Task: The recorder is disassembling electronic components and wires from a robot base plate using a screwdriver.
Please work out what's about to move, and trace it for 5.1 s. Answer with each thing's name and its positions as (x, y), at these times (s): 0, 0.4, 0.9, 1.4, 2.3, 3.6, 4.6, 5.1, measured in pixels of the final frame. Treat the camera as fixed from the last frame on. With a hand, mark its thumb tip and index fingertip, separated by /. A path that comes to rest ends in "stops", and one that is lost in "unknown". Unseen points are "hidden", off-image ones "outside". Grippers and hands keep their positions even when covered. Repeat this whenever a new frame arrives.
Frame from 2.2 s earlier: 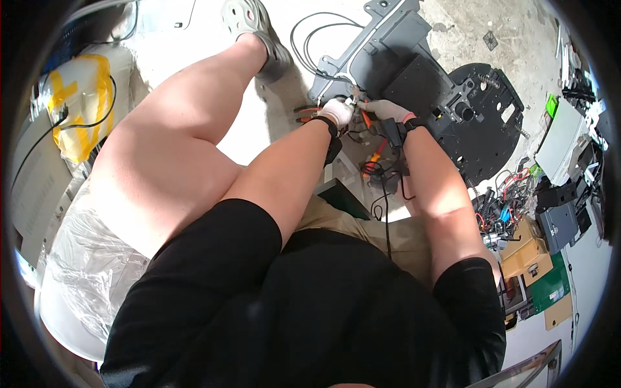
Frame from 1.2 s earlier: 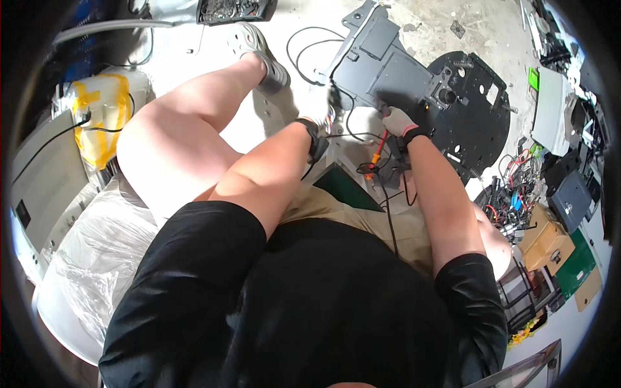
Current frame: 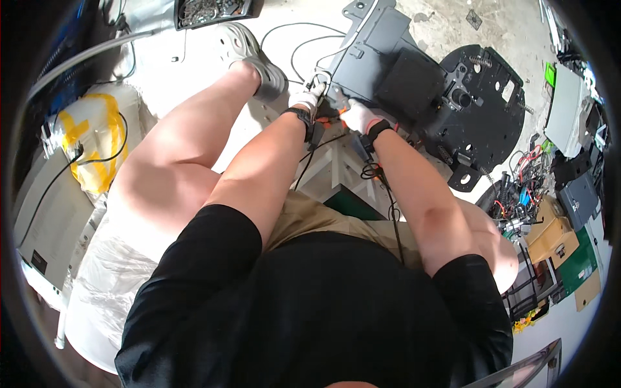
orange-handled wire cutters: (342, 107) (329, 127) (333, 114) (327, 112) (332, 117) (346, 112) (330, 64) (320, 56)
bundle of black and white wires: (318, 82) (311, 86) (312, 87) (309, 88) (313, 88) (293, 95) (309, 83) (301, 95)
left hand: (322, 86)/(315, 93) (323, 99)/(313, 101) (321, 101)/(313, 100) (315, 100)/(306, 99) (318, 100)/(311, 101) (294, 97)/(289, 93) (293, 102)/(293, 96) (288, 105)/(288, 102)
right hand: (338, 116)/(343, 108) (334, 129)/(335, 121) (339, 116)/(336, 113) (329, 107)/(333, 115) (319, 107)/(329, 120) (346, 123)/(348, 121) (339, 51)/(328, 58) (331, 45)/(314, 55)

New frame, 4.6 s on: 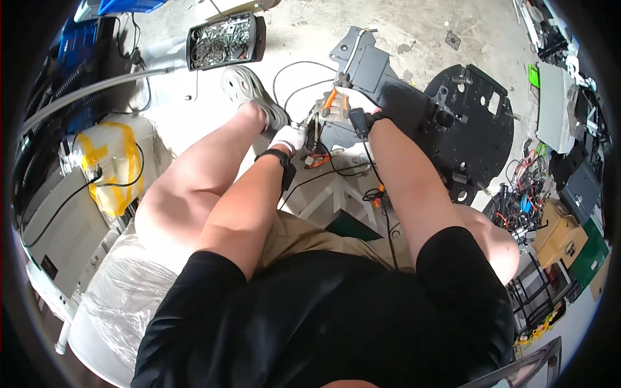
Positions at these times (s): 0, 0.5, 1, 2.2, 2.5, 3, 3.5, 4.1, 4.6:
orange-handled wire cutters: (329, 101) (320, 93) (326, 88) (335, 134) (315, 152) (331, 142) (320, 164) (314, 160) (321, 162)
bundle of black and white wires: (312, 119) (306, 130) (307, 128) (304, 120) (301, 127) (303, 125) (304, 127) (311, 125) (313, 126)
left hand: (298, 137)/(298, 132) (294, 140)/(294, 137) (298, 142)/(299, 136) (297, 120)/(286, 127) (300, 130)/(287, 134) (304, 138)/(297, 139) (304, 143)/(295, 141) (308, 143)/(305, 140) (311, 143)/(309, 139)
right hand: (336, 88)/(327, 95) (330, 83)/(315, 93) (315, 92)/(318, 100) (326, 149)/(335, 151) (317, 161)/(322, 153) (330, 155)/(338, 158) (315, 156)/(325, 161) (313, 151)/(319, 157) (312, 151)/(318, 162)

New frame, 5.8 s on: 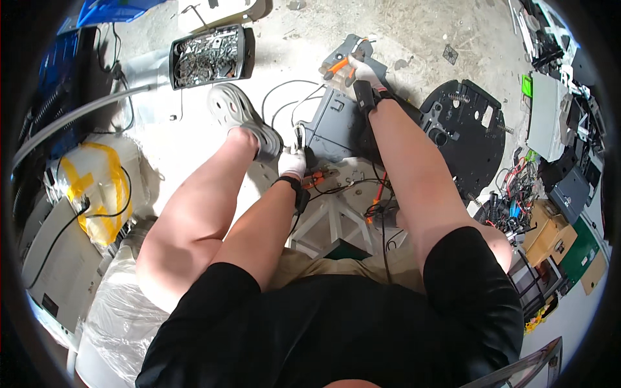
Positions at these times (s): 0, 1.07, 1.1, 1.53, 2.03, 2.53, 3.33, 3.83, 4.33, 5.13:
orange-handled wire cutters: (340, 65) (322, 56) (321, 56) (326, 56) (312, 71) (370, 135) (373, 199) (359, 184) (347, 178) (344, 190)
bundle of black and white wires: (299, 136) (294, 138) (293, 139) (294, 140) (297, 138) (300, 78) (293, 33) outside (276, 85) (250, 18)
left hand: (300, 150)/(291, 149) (297, 149)/(294, 152) (298, 150)/(292, 153) (297, 156)/(293, 155) (296, 152)/(292, 156) (293, 67)/(294, 67) unknown
right hand: (345, 56)/(328, 63) (334, 52)/(316, 54) (334, 52)/(316, 54) (336, 51)/(321, 54) (295, 81)/(296, 87) (357, 135)/(361, 141) (371, 195)/(373, 188) (354, 181)/(359, 177) (354, 193)/(355, 188) (355, 188)/(358, 182)

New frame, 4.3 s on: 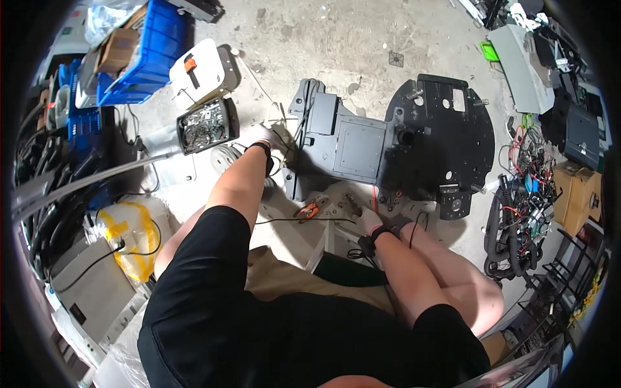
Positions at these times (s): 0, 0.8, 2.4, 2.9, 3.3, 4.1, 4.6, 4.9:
orange-handled wire cutters: (353, 207) (349, 217) (335, 216) stops
bundle of black and white wires: (281, 136) (242, 83) hidden hidden (483, 334) (543, 309) hidden hidden
left hand: (288, 129)/(281, 128) (262, 71)/(259, 66) unknown

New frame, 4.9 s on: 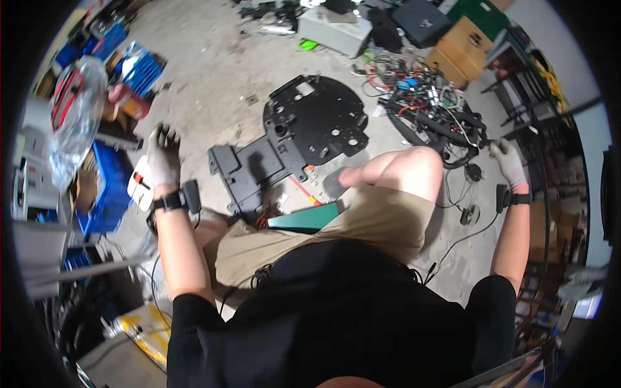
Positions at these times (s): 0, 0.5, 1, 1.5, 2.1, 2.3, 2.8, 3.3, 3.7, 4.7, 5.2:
dark base plate with green circuit board: (256, 165) (256, 165) (256, 165) (256, 165) (256, 165) (256, 165) (254, 180) (255, 166) (208, 159) (212, 158) (219, 153)
left hand: (154, 132)/(161, 125) (144, 152)/(148, 147) (140, 153)/(144, 148) (143, 151)/(148, 145) (136, 155)/(142, 148) (142, 152)/(148, 144) (141, 157)/(148, 148) (143, 153)/(150, 144) (144, 150)/(151, 144) (218, 136)/(221, 139) (223, 161)/(219, 154)
right hand: (490, 147)/(488, 147) (329, 94)/(330, 89) (319, 118)/(323, 112) (316, 129)/(320, 126) (265, 119)/(263, 121) (200, 59)/(193, 62) (299, 179)/(304, 182) (292, 169)/(301, 169) (229, 140)/(240, 143) (221, 153)/(230, 151) (271, 117)/(272, 127)

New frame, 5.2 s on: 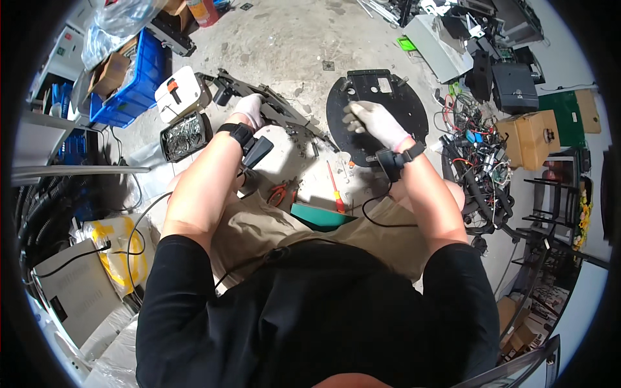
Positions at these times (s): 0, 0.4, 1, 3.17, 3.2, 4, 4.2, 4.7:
dark base plate with green circuit board: (272, 105) (281, 104) (319, 71) (322, 65) (322, 67) (313, 75) (313, 74) (307, 75)
left hand: (271, 115)/(270, 105) (267, 99)/(273, 99) (253, 96)/(258, 79) (202, 69)/(225, 57) (202, 68)/(227, 57) (207, 66)/(233, 63) (210, 63)/(241, 62) (203, 65)/(232, 59)
right hand: (353, 106)/(346, 115) (381, 102)/(374, 107) (383, 81)/(372, 82) (415, 74)/(412, 90) (415, 75)/(409, 89) (416, 73)/(394, 90) (416, 73)/(394, 87) (394, 86)/(389, 92)

